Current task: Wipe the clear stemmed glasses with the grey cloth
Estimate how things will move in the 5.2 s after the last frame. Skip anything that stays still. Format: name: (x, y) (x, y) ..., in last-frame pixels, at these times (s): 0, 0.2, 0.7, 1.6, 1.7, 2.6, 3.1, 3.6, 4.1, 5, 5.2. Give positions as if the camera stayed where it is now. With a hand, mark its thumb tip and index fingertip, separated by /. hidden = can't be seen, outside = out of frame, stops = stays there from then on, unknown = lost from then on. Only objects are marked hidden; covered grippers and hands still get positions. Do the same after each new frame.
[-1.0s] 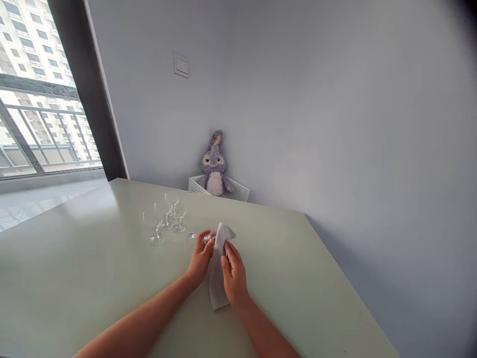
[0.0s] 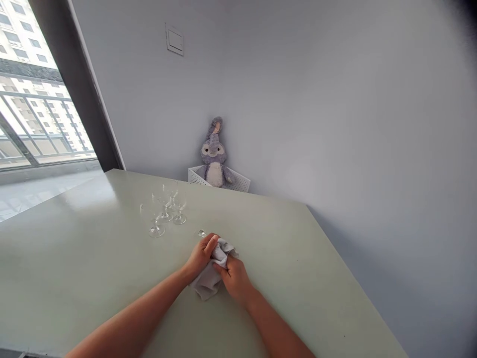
grey cloth: (215, 268) (227, 268) (226, 269) (217, 266) (222, 261) (261, 236) (230, 250) (239, 249) (225, 256) (225, 259) (223, 254)
clear stemmed glass: (218, 246) (223, 241) (223, 241) (222, 246) (224, 244) (228, 243) (230, 258) (229, 247) (224, 242) (214, 234) (206, 228)
left hand: (219, 238)/(224, 239) (223, 245)/(227, 232) (222, 245)/(225, 230) (220, 243)/(223, 237) (217, 242)/(222, 234) (222, 247)/(215, 259) (223, 261)/(221, 268) (222, 254)/(227, 238) unknown
right hand: (216, 263)/(215, 263) (232, 248)/(224, 249) (233, 248)/(225, 249) (219, 259)/(218, 263) (223, 254)/(221, 258) (266, 248)/(255, 238) (223, 258)/(225, 248) (252, 229)/(240, 235) (233, 244)/(231, 239) (232, 253)/(227, 256) (227, 260)/(224, 250)

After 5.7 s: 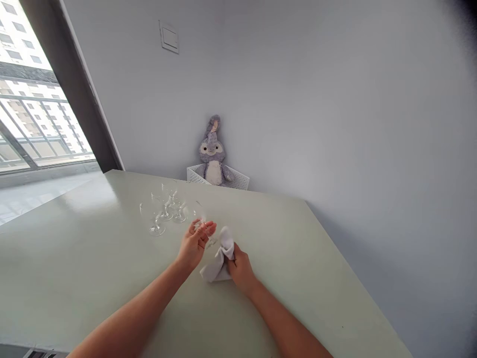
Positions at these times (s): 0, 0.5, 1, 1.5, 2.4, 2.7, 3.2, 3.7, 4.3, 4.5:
grey cloth: (220, 257) (213, 289) (213, 289) (213, 289) (210, 287) (223, 278) (238, 262) (230, 259) (225, 260) (221, 256)
clear stemmed glass: (200, 222) (217, 238) (278, 211) (291, 211) stops
clear stemmed glass: (178, 207) (178, 207) (178, 207) (178, 207) (179, 208) (184, 207) (192, 212) (220, 230) (224, 239) (223, 241)
left hand: (205, 224)/(201, 219) (223, 246)/(222, 232) (220, 245)/(220, 230) (220, 246)/(220, 231) (187, 215)/(182, 207) (179, 210)/(184, 209) (185, 212)/(191, 214) (218, 233)/(215, 227) (224, 243)/(228, 232) (221, 236)/(227, 229)
right hand: (225, 257)/(222, 251) (219, 247)/(215, 248) (271, 218)/(269, 223) (285, 219)/(286, 220) (212, 266)/(218, 282) (224, 253)/(232, 265) (244, 237)/(243, 243) (242, 240)/(233, 231) (233, 244)/(226, 243) (222, 259)/(219, 248)

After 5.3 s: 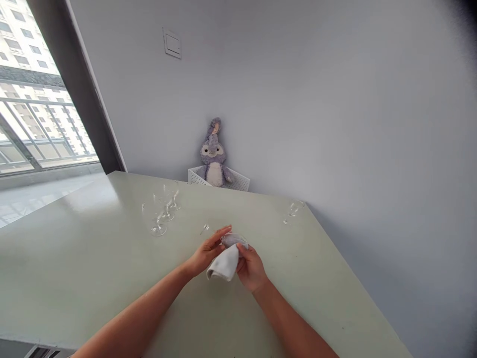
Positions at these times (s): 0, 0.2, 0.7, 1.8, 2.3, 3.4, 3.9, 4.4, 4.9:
grey cloth: (227, 260) (223, 260) (224, 261) (228, 253) (238, 251) (226, 254) (215, 302) stops
clear stemmed glass: (226, 240) (223, 244) (225, 244) (229, 241) (230, 241) (229, 230) (241, 238) (278, 213) (278, 211)
left hand: (224, 243)/(231, 231) (222, 238)/(229, 236) (223, 240)/(229, 236) (220, 238)/(225, 233) (220, 245)/(217, 251) (219, 239)/(220, 231) (228, 249)/(233, 237) (226, 251)/(233, 242) (226, 249)/(232, 245)
right hand: (236, 244)/(230, 246) (223, 258)/(221, 251) (227, 254)/(225, 251) (226, 253)/(225, 250) (237, 254)/(234, 247) (230, 246)/(224, 249) (228, 244)/(228, 237) (272, 216)/(273, 215) (273, 218)/(272, 215)

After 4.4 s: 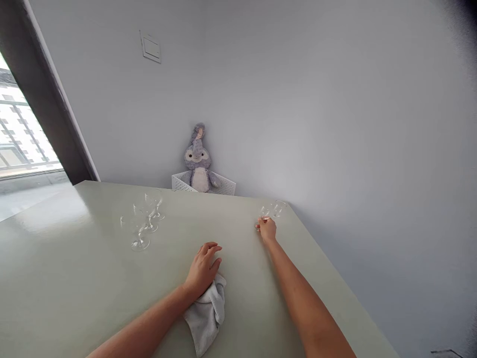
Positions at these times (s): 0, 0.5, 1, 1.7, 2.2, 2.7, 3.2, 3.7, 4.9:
grey cloth: (207, 313) (207, 313) (203, 309) (203, 309) (230, 266) (217, 269) (227, 269) (224, 265) (223, 265)
clear stemmed glass: (135, 231) (135, 231) (135, 231) (134, 231) (202, 235) (214, 244) (219, 245) (225, 246) (224, 247)
left hand: (217, 258)/(222, 248) (216, 257)/(222, 252) (149, 241)/(151, 237) (124, 238)/(132, 234) (192, 234)/(191, 234) (211, 241)/(210, 237) (220, 251)/(224, 238) (219, 254)/(218, 247) (217, 255)/(220, 245)
right hand: (259, 218)/(260, 218) (260, 220)/(259, 217) (211, 292)/(221, 285) (213, 289)/(216, 287) (234, 244)/(239, 239) (221, 256)/(221, 245) (230, 251)/(224, 255) (231, 250)/(227, 255) (229, 257)/(222, 261)

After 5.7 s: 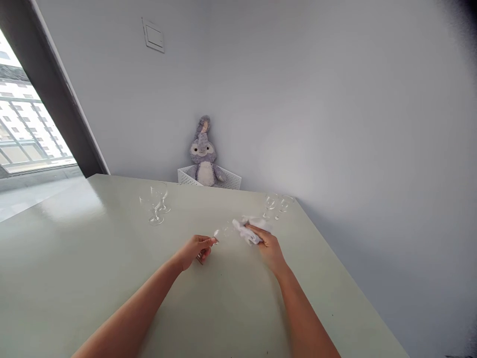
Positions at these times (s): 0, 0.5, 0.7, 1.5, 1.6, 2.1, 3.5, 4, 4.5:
grey cloth: (250, 231) (237, 235) (242, 241) (225, 249) (227, 248) (232, 243) (215, 267) (215, 267) (212, 265)
clear stemmed glass: (221, 235) (234, 251) (234, 249) (225, 234) (222, 233) (203, 234) (257, 208) stops
left hand: (216, 238)/(215, 250) (226, 262)/(231, 252) (227, 259)/(232, 241) (224, 263)/(224, 233) (223, 253)/(227, 236) (202, 227)/(203, 227) (222, 251)/(220, 232) (205, 232)/(202, 226) (147, 218)/(152, 217)
right hand: (253, 237)/(246, 226) (240, 238)/(234, 244) (249, 233)/(248, 237) (223, 253)/(220, 247) (224, 255)/(221, 248) (233, 242)/(229, 238) (252, 212)/(251, 215) (245, 221)/(244, 229) (219, 252)/(224, 260)

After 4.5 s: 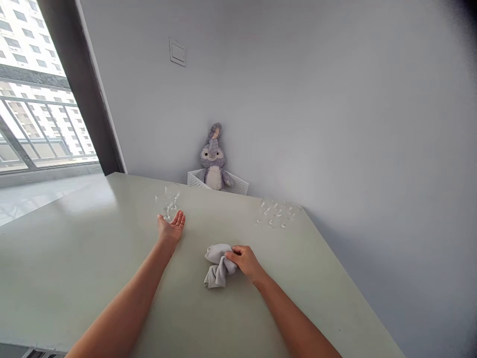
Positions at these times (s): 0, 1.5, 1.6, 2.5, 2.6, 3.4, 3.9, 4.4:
grey cloth: (219, 265) (234, 269) (233, 269) (231, 261) (232, 261) (231, 265) (238, 262) (261, 232)
clear stemmed glass: (165, 208) (228, 240) (227, 241) (227, 243) (229, 240) (229, 242) (235, 242) (228, 230)
left hand: (160, 215)/(164, 215) (230, 243)/(234, 232) (228, 240)/(232, 231) (225, 236)/(229, 236) (228, 242)/(232, 233) (227, 240)/(229, 227) (225, 247)/(230, 238) (221, 239)/(221, 242)
right hand: (226, 253)/(230, 261) (244, 241)/(238, 244) (240, 246)/(235, 248) (230, 256)/(230, 258) (242, 244)/(236, 248) (232, 254)/(228, 249) (243, 245)/(240, 248) (262, 238)/(257, 233)

